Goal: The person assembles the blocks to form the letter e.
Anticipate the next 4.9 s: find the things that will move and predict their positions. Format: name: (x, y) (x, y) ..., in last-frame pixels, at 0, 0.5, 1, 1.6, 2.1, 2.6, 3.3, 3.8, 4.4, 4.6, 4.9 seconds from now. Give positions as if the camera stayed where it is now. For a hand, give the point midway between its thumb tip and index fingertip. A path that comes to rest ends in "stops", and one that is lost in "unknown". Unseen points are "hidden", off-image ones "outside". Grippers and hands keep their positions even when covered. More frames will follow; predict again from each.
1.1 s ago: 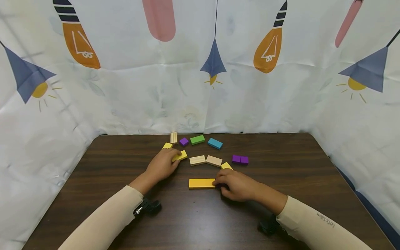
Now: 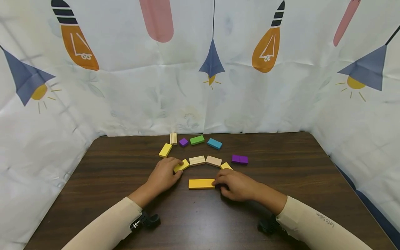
left hand: (172, 170) (173, 170) (173, 170) (173, 171) (173, 172) (173, 173) (167, 161) (158, 152) (157, 151) (156, 151) (154, 153)

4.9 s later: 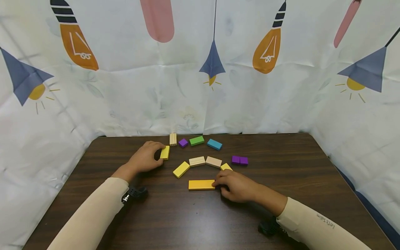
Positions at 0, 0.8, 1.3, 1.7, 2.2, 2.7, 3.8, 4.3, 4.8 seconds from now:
yellow rectangular block: (165, 153) (164, 158) (167, 168) (167, 174) (168, 183) (172, 186) stops
left hand: (153, 154) (153, 161) (156, 171) (156, 178) (156, 186) (160, 191) (163, 189) stops

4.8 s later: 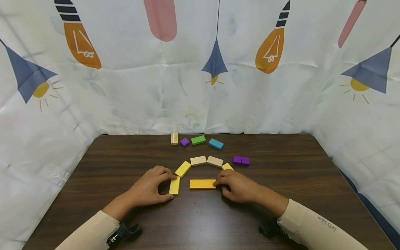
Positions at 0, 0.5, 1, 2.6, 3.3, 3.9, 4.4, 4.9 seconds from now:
small purple square block: (185, 142) (185, 142) (185, 142) (185, 142) (184, 147) (177, 152) (175, 153) (177, 157)
left hand: (165, 189) (166, 190) (164, 173) (175, 147) (173, 151) (167, 156) (163, 156) (165, 159)

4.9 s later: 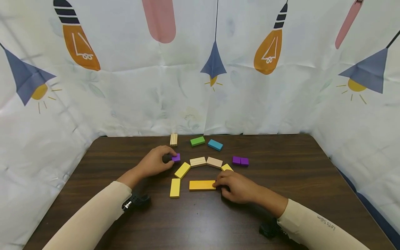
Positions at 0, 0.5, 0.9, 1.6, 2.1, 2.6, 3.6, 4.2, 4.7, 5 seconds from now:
small purple square block: (176, 158) (180, 166) (183, 175) (184, 183) stops
left hand: (165, 160) (169, 169) (171, 177) (173, 186) (174, 188) (175, 188) (167, 188) (164, 167) (164, 152) (164, 148)

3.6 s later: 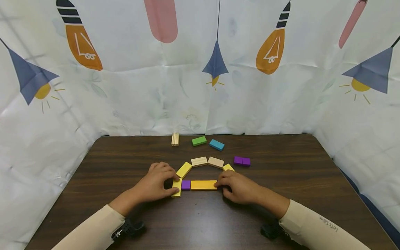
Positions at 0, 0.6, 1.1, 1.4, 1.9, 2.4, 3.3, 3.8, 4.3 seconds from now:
left hand: (168, 188) (165, 167) (166, 152) (166, 147) stops

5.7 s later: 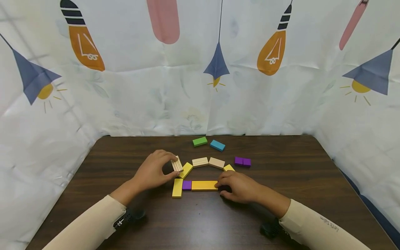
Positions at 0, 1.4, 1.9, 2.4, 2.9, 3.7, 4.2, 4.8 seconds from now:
striped natural wood block: (177, 165) (181, 192) (180, 199) (181, 207) (180, 210) stops
left hand: (168, 169) (171, 199) (171, 208) (172, 216) (172, 219) (172, 218) (172, 218) (181, 200)

